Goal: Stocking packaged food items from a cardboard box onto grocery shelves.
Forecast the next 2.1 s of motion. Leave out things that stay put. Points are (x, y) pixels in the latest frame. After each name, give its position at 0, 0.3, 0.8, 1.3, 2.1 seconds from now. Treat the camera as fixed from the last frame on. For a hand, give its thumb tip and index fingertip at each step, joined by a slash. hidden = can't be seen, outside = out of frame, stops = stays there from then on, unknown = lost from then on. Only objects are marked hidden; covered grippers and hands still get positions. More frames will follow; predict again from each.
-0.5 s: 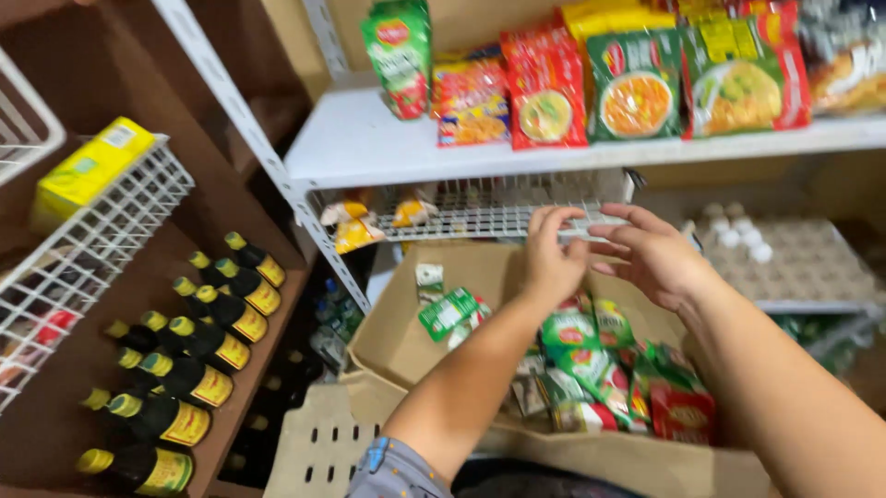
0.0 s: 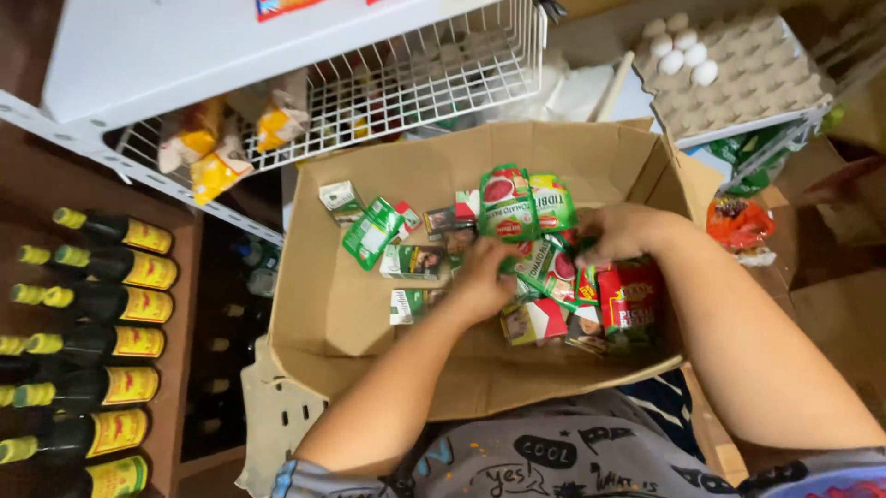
green Del Monte sauce pouch with orange-red picture: (586, 281) (582, 279) (557, 198) (581, 166) (476, 218)
left hand: (509, 272)/(515, 252) (518, 306)/(518, 258) (508, 289)/(505, 247) (505, 274)/(507, 256) (478, 252)/(470, 228)
right hand: (585, 268)/(576, 244) (587, 256)/(579, 251) (591, 173)/(596, 168) (622, 137)/(617, 136) (571, 233)/(577, 223)

